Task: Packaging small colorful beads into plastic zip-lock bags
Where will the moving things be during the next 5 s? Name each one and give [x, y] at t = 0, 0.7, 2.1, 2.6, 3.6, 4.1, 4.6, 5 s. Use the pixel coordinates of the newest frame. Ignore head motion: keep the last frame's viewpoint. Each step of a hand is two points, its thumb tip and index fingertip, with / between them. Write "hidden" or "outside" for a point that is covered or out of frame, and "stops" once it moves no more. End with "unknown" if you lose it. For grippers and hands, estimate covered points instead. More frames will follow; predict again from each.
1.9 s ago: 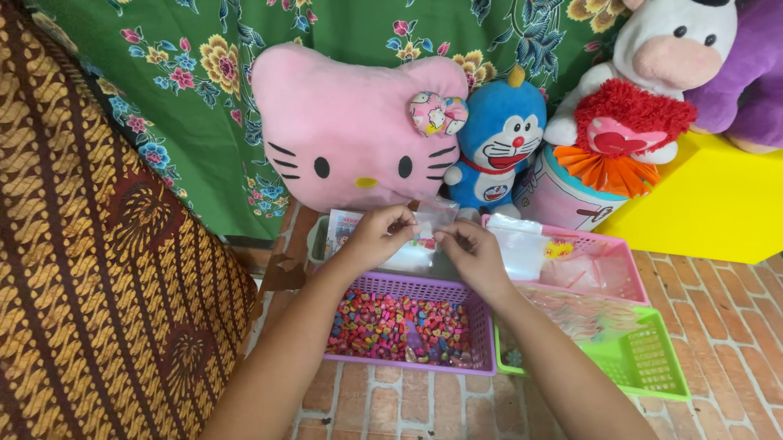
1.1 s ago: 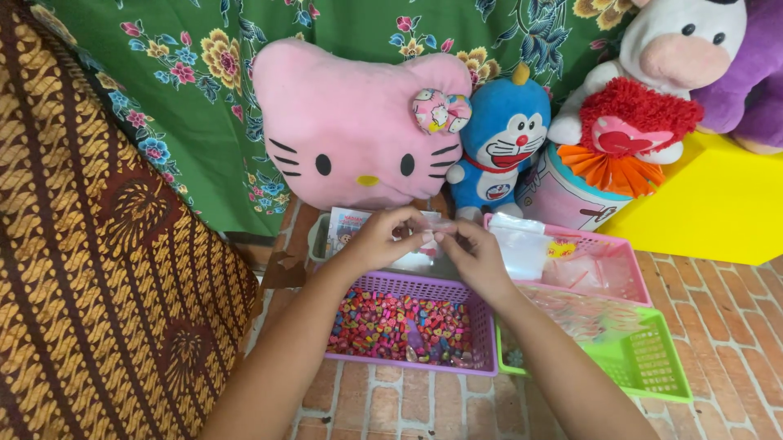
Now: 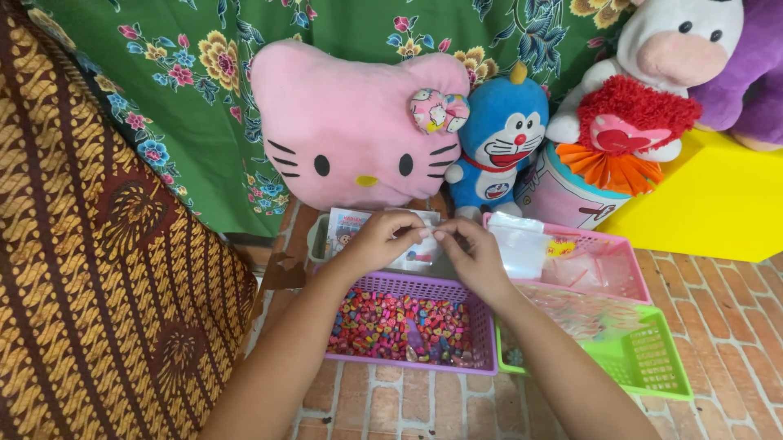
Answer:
left hand: [428, 231]/[426, 239] [419, 240]/[423, 233] [418, 247]/[420, 245] [419, 250]/[418, 247] [421, 255]/[420, 253] [422, 257]/[424, 252] [422, 257]/[425, 254] [416, 256]/[411, 255]
right hand: [434, 231]/[431, 231] [453, 221]/[446, 221] stops

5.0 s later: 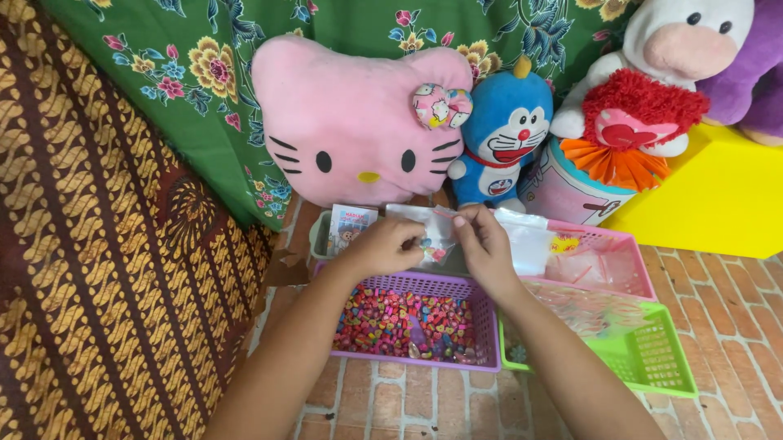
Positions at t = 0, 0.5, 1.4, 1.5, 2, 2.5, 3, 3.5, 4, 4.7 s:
small clear zip-lock bag with beads: [438, 237] [438, 237] [431, 241] [432, 241] [434, 238] [433, 236] [452, 224] [532, 262] [636, 329] [616, 329]
left hand: [419, 253]/[413, 252] [422, 255]/[421, 254] [426, 230]/[426, 229] [425, 228]/[425, 230] [425, 227]/[427, 224] [430, 247]/[425, 234] [423, 255]/[419, 262] [429, 253]/[423, 255] [432, 255]/[415, 263] [433, 256]/[421, 261]
right hand: [461, 216]/[454, 219] [459, 217]/[453, 222] [441, 228]/[438, 229] [440, 228]/[437, 229] [444, 226]/[441, 226] [444, 227]/[443, 224] [465, 210]/[463, 210] [543, 251]/[540, 241] [659, 328]/[649, 322] [649, 339]/[644, 330]

